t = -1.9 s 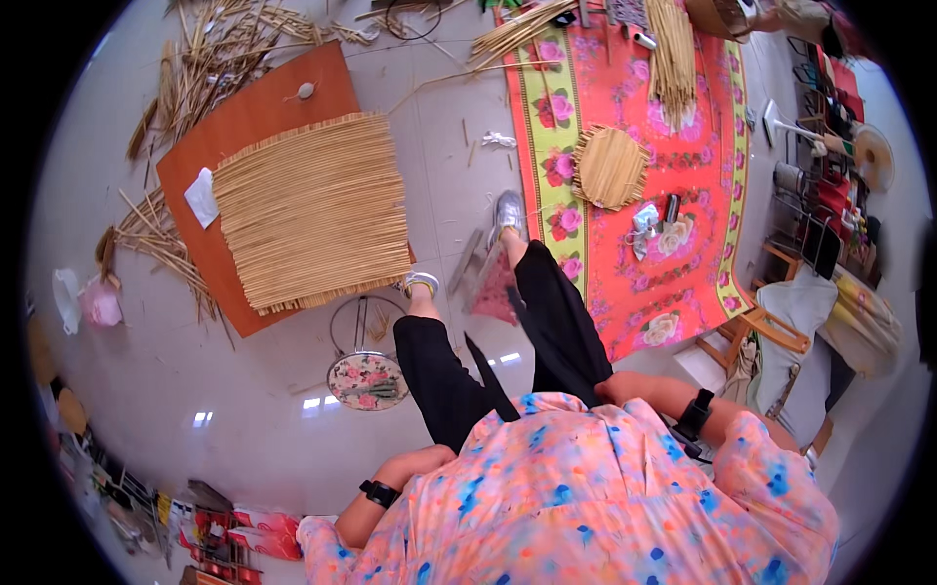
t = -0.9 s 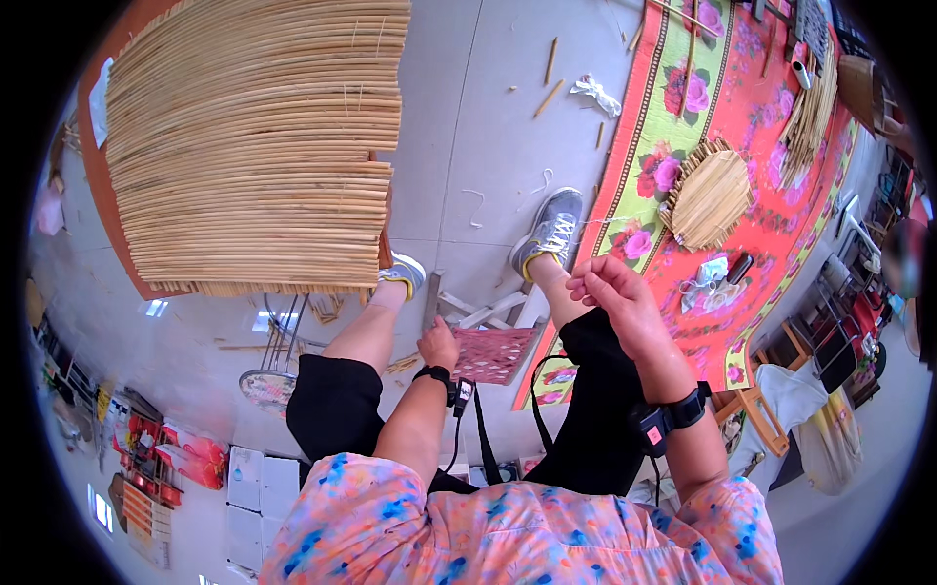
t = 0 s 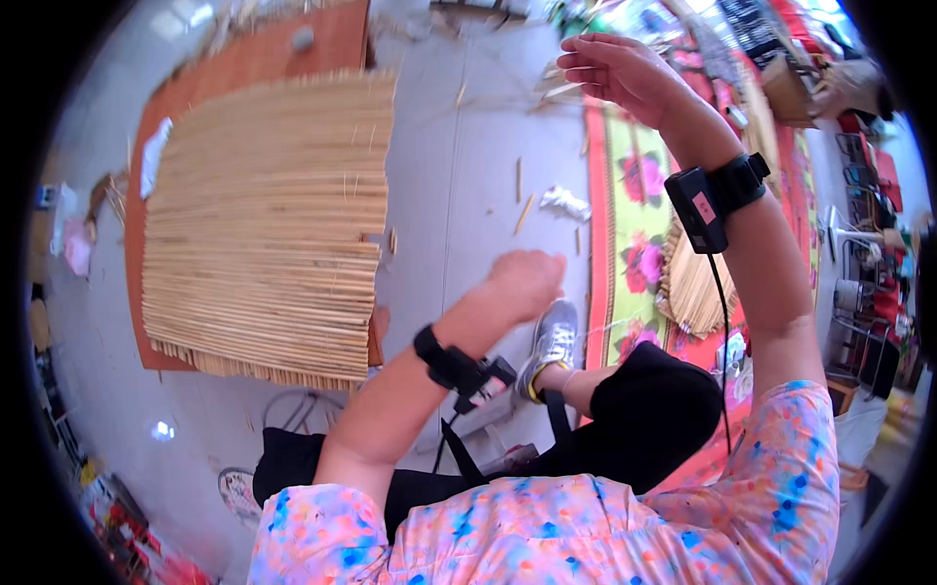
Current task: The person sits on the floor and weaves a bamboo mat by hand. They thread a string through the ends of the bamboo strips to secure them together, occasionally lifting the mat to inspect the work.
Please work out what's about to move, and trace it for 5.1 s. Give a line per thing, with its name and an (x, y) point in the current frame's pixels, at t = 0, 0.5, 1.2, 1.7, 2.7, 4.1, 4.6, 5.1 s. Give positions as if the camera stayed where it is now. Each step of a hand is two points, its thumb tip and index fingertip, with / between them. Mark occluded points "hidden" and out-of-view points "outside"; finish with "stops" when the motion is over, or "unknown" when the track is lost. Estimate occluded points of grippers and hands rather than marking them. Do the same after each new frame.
grey and white striped cloth: hidden hidden (606, 516) (609, 514) (596, 501) (753, 399) (721, 408) (650, 424)
left hand: (554, 292)/(548, 275) (429, 216)/(434, 181) (275, 173)/(277, 152) (289, 114)/(291, 99) (117, 222)/(119, 208) (456, 437)/(479, 370) (290, 221)/(300, 182) (311, 226)/(334, 166)
right hand: (575, 40)/(562, 46) (738, 353)/(731, 345) (571, 490)/(574, 490) (581, 502)/(584, 504) (570, 486)/(569, 487) (697, 429)/(697, 357) outside/(509, 468) (550, 284)/(634, 173)

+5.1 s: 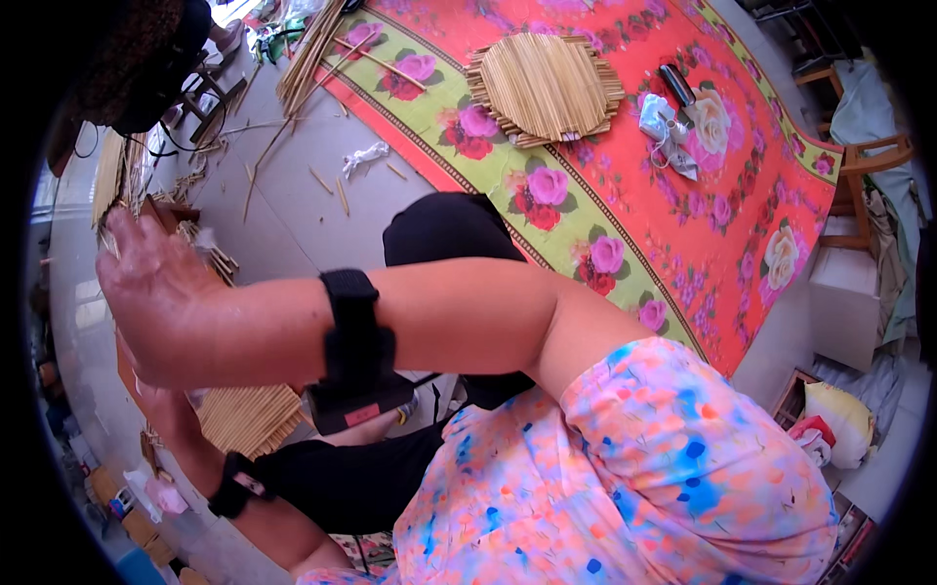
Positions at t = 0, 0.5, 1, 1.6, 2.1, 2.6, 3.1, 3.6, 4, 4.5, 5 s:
grey and white striped cloth: (173, 346) (134, 397) (149, 400) (180, 428) (190, 424) (157, 408) (126, 350) (111, 354) (161, 429) (179, 430) (155, 381)
left hand: (152, 358)/(147, 328) (113, 431)/(105, 370) (127, 398)/(122, 368) (185, 399)/(145, 379) (212, 393)/(142, 370) (174, 383)/(133, 360) (101, 417)/(101, 378) (126, 375)/(123, 366) (99, 445)/(110, 404) (125, 382)/(140, 349) (108, 393)/(116, 347)
right hand: (134, 328)/(124, 265) (127, 347)/(136, 303) (149, 360)/(155, 343) (121, 403)/(131, 377) (123, 358)/(144, 363) (124, 349)/(142, 359) (110, 250)/(107, 288) (74, 285)/(81, 300) (92, 356)/(96, 358) (101, 355)/(121, 381) (104, 286)/(117, 334)

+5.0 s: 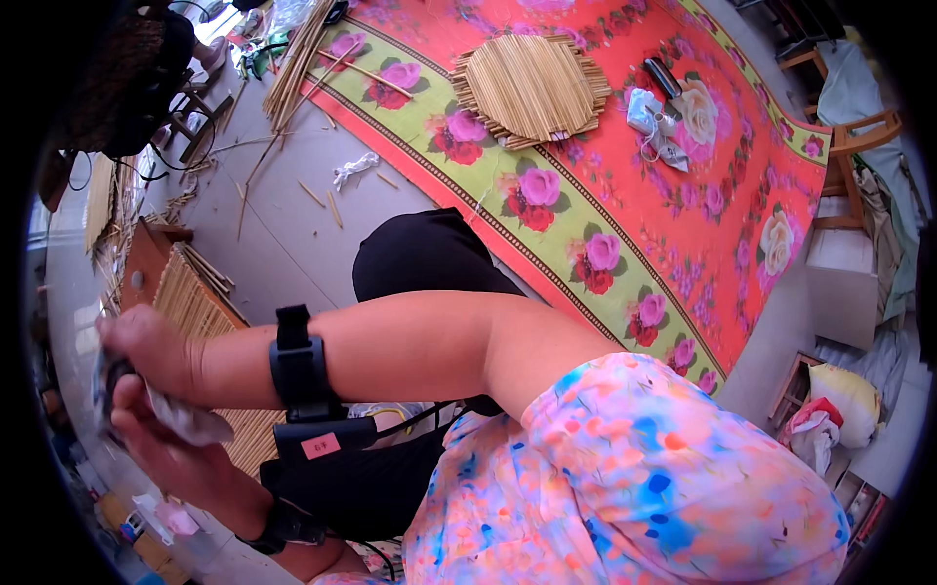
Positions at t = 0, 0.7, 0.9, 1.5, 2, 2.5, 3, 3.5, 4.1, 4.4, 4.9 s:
grey and white striped cloth: (158, 407) (210, 433) (203, 441) (150, 381) (188, 423) (141, 395) (145, 304) (148, 340) (230, 336) (212, 327) (145, 356)
left hand: (112, 421)/(118, 374) (156, 353)/(131, 329) (134, 365)/(109, 351) (130, 413)/(125, 388) (151, 385)/(155, 353) (147, 376)/(162, 353) (131, 405)/(107, 389) (154, 378)/(152, 370) (217, 355)/(207, 335) (184, 353)/(189, 337) (122, 403)/(122, 380)
right hand: (102, 313)/(118, 361) (158, 332)/(170, 381) (134, 342)/(154, 394) (94, 304)/(97, 338) (116, 354)/(146, 384) (129, 358)/(154, 385) (144, 232)/(123, 278) (118, 291)/(119, 306) (252, 382)/(240, 372) (210, 388)/(192, 382) (173, 331)/(181, 288)

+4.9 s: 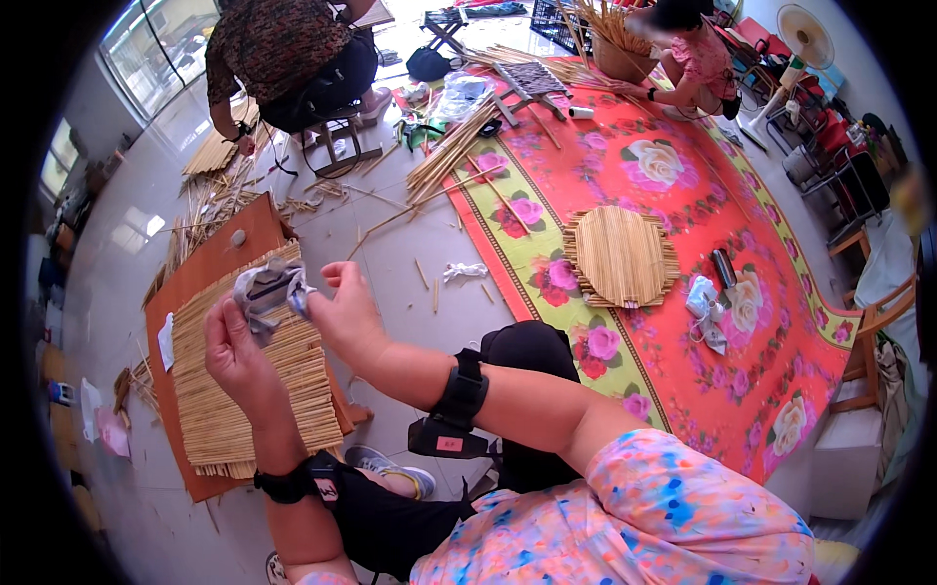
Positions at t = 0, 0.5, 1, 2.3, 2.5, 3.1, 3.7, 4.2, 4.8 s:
grey and white striped cloth: (269, 294) (307, 317) (303, 353) (315, 314) (313, 318) (314, 308) (315, 297) (328, 286) (303, 288)
left hand: (225, 307)/(235, 292) (256, 304)/(287, 288) (276, 306)/(294, 297) (284, 304)/(267, 282) (287, 299)/(259, 267) (315, 304)/(297, 272) (313, 301)/(282, 265) (310, 302)/(305, 288) (264, 299)/(273, 297)
right hand: (306, 297)/(327, 272) (302, 257)/(281, 273) (292, 281)/(281, 314) (323, 263)/(300, 286) (313, 273)/(293, 303) (295, 280)/(280, 312) (334, 250)/(317, 279) (347, 230)/(322, 260) (332, 247)/(340, 236)

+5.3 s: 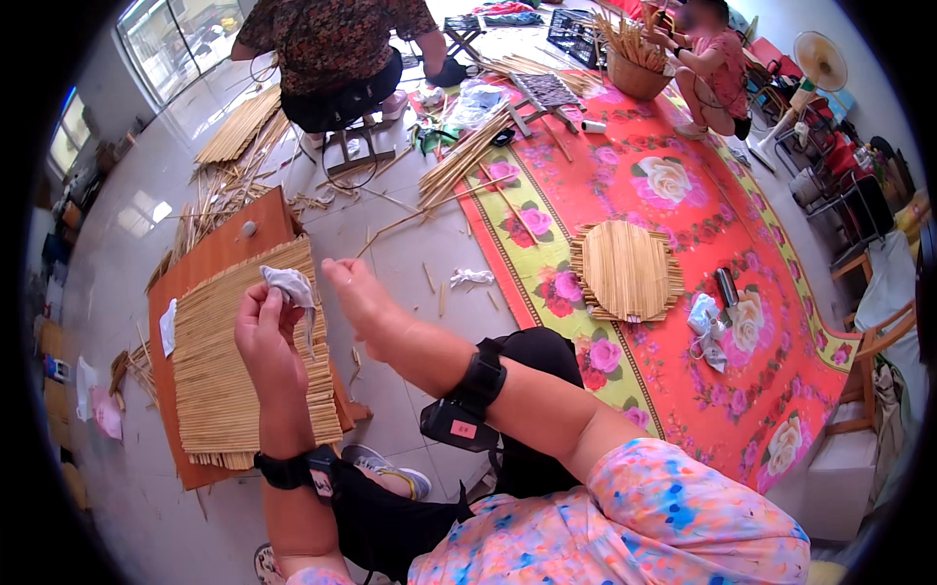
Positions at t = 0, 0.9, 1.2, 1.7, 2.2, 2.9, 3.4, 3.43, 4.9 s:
grey and white striped cloth: (291, 290) (307, 327) (299, 317) (315, 282) (341, 326) (291, 294) (361, 314) (361, 314) (341, 310)
left hand: (264, 291)/(273, 282) (308, 304)/(306, 289) (310, 308)/(307, 287) (311, 297)/(315, 285) (319, 290)/(331, 267) (256, 295)/(262, 283) (358, 321)/(364, 313) (359, 321)/(365, 312) (325, 307)/(334, 300)
right hand: (324, 259)/(330, 269) (313, 277)/(298, 299) (314, 274)/(299, 297) (326, 264)/(313, 282) (333, 258)/(322, 286) (330, 255)/(327, 262) (335, 281)/(330, 272) (334, 282)/(328, 273) (320, 355)/(303, 348)

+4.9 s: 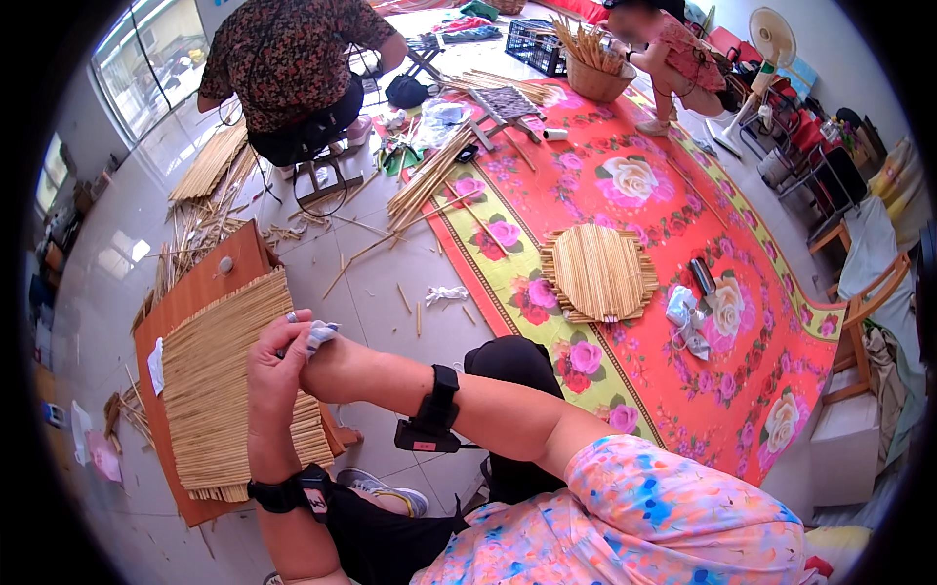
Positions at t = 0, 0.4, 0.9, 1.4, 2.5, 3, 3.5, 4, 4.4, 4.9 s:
grey and white striped cloth: (319, 335) (244, 334) (310, 302) (276, 369) (300, 297) (313, 320) (304, 318) (299, 302) (272, 335) (280, 312)
left hand: (304, 333)/(311, 326) (228, 326)/(232, 319) (271, 329)/(278, 309) (262, 349)/(283, 332) (274, 350)/(272, 315) (391, 379)/(337, 294) (366, 399)/(333, 296) (233, 363)/(253, 286) (215, 333)/(251, 290) (245, 334)/(260, 289)
right hand: (303, 380)/(287, 375) (281, 361)/(278, 357) (316, 283)/(290, 277) (257, 352)/(265, 350) (322, 256)/(294, 273) (327, 253)/(308, 291) (310, 250)/(299, 290) (302, 252)/(294, 276) (268, 345)/(269, 334) (276, 312)/(282, 321)

